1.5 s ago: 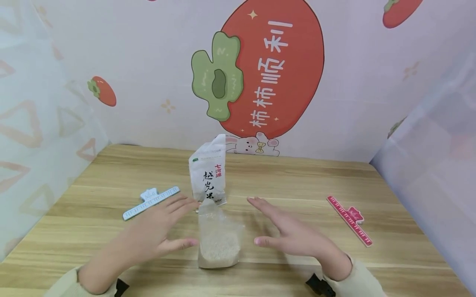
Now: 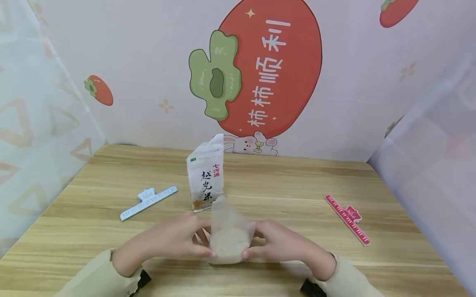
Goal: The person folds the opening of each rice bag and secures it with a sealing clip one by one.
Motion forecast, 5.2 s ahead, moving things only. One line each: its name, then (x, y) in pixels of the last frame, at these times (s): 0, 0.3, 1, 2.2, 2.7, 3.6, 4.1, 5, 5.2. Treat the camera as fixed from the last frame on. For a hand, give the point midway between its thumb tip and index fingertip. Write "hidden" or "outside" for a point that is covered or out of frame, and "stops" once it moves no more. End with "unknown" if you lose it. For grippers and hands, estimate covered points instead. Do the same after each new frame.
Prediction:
clear plastic bag of rice: (229, 237) (240, 235) (257, 236) stops
left hand: (217, 250) (225, 248) (243, 247) (252, 213) (257, 209) (251, 211) (249, 210) stops
right hand: (240, 252) (248, 246) (266, 240) (259, 211) (258, 210) (262, 217) (262, 217) (266, 222) (265, 220)

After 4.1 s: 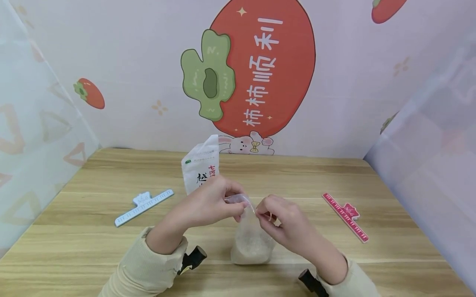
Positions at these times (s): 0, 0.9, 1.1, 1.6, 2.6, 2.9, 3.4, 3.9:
left hand: (246, 211) (242, 211) (243, 210) (243, 213) (252, 218) stops
right hand: (259, 217) (263, 222) (262, 221) (258, 223) (258, 224) (266, 228) (273, 225) (272, 233)

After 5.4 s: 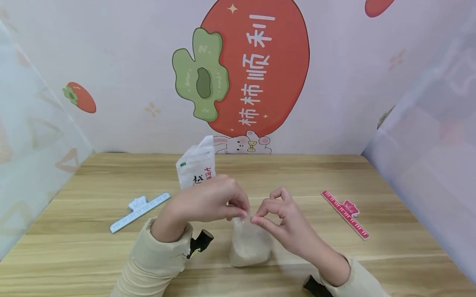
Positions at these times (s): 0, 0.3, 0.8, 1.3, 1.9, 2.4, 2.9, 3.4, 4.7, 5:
left hand: (246, 221) (246, 221) (249, 215) (256, 226) stops
right hand: (255, 225) (261, 229) (264, 231) (264, 233) (266, 235) (273, 222) (301, 192) (339, 177) (349, 206) (349, 209)

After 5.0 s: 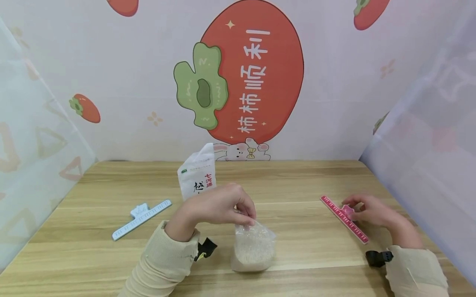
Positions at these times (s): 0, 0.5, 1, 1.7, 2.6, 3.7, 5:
red sealing clip: (345, 218) (345, 219) (345, 217) (341, 206) (320, 206) (295, 227) (287, 236)
right hand: (347, 212) (347, 213) (345, 210) (343, 200) (323, 203) (299, 224) (292, 234)

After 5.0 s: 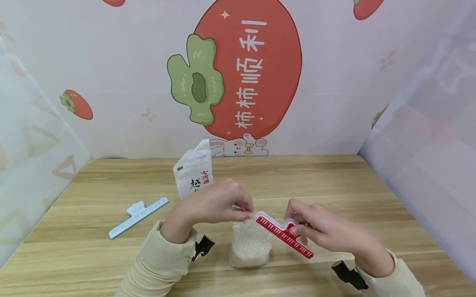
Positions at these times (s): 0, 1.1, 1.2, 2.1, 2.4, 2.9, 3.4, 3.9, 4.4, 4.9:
red sealing clip: (286, 233) (278, 231) (277, 231) (270, 228) (270, 228) (268, 229) (266, 229) (262, 228) (258, 229) (249, 224)
left hand: (251, 221) (251, 219) (251, 219) (242, 219) (241, 218) (238, 216) (231, 218) (233, 221) (234, 224) (234, 227)
right hand: (290, 230) (281, 228) (280, 228) (275, 225) (273, 224) (272, 224) (269, 225) (266, 224) (263, 224) (254, 219)

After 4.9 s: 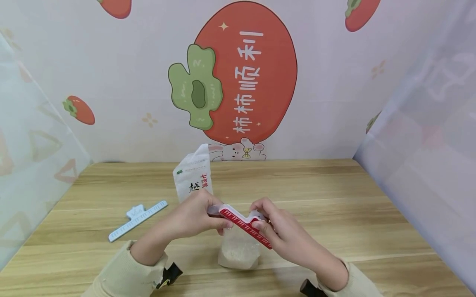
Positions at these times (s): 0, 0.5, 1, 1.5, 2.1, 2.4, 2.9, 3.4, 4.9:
clear plastic bag of rice: (239, 244) (239, 244) (240, 244) (240, 245) (242, 246) (242, 246) (243, 246) (243, 246) (260, 224)
red sealing clip: (246, 225) (245, 225) (240, 222) (236, 221) (237, 221) (238, 221) (239, 218) (238, 217) (258, 196)
left hand: (232, 229) (231, 227) (233, 227) (233, 229) (234, 231) (234, 231) (229, 227) (227, 241) (250, 231)
right hand: (251, 221) (250, 221) (245, 218) (242, 216) (242, 219) (243, 219) (257, 220) (259, 251) (269, 229)

